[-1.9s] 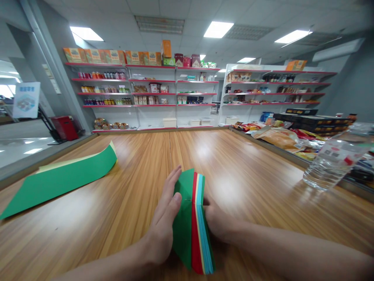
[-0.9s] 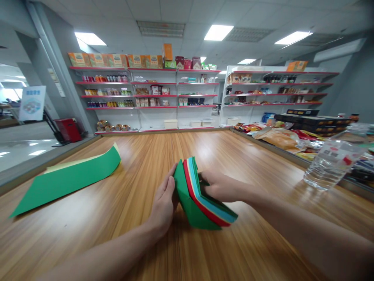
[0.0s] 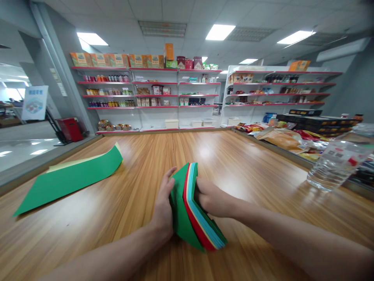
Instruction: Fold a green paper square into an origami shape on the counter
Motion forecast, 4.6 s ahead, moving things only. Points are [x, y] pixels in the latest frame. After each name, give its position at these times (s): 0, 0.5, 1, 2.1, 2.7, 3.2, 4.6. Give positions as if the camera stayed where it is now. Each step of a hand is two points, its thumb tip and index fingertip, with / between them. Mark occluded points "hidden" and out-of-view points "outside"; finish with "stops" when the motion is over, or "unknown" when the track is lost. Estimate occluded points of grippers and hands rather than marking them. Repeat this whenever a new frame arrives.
stack of nested colored paper boats: [192, 208] [195, 209] [194, 215] [198, 214] [187, 194] [194, 207] [190, 199]
left hand: [175, 180]/[177, 169] [176, 184]/[175, 171] [179, 184]/[180, 171] [190, 196]/[188, 173] [184, 182]/[188, 183] [188, 203]/[196, 209] [190, 199]/[192, 200]
right hand: [190, 196]/[184, 198] [191, 195]/[188, 187] [191, 202]/[189, 205] [186, 210]/[186, 207] [193, 183]/[197, 183] [198, 204]/[200, 218] [191, 197]/[198, 211]

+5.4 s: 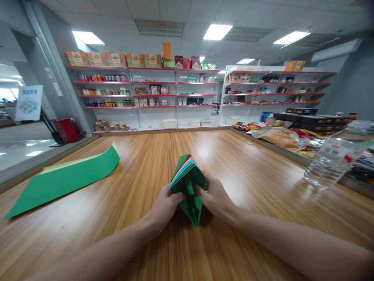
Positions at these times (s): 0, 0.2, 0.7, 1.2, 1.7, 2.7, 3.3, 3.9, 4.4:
stack of nested colored paper boats: [188, 187] [185, 189] [185, 187] [188, 174] [188, 175] [193, 183] [187, 182] stops
left hand: [188, 195]/[189, 191] [187, 196]/[187, 193] [187, 196]/[188, 191] [190, 191]/[189, 191] [190, 191]/[191, 193] [179, 188]/[181, 169] [174, 187]/[179, 170] [173, 180]/[181, 171] [173, 181]/[184, 171]
right hand: [193, 184]/[191, 186] [190, 198]/[187, 199] [191, 197]/[189, 198] [190, 192]/[195, 203] [190, 192]/[196, 200] unknown

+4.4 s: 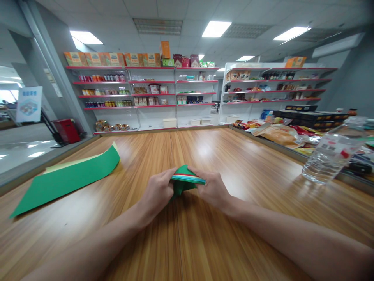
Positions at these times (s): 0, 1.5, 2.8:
stack of nested colored paper boats: [186, 180] [184, 178] [223, 153]
right hand: [197, 181]/[186, 168] [195, 182]/[186, 164] [222, 157]/[214, 161]

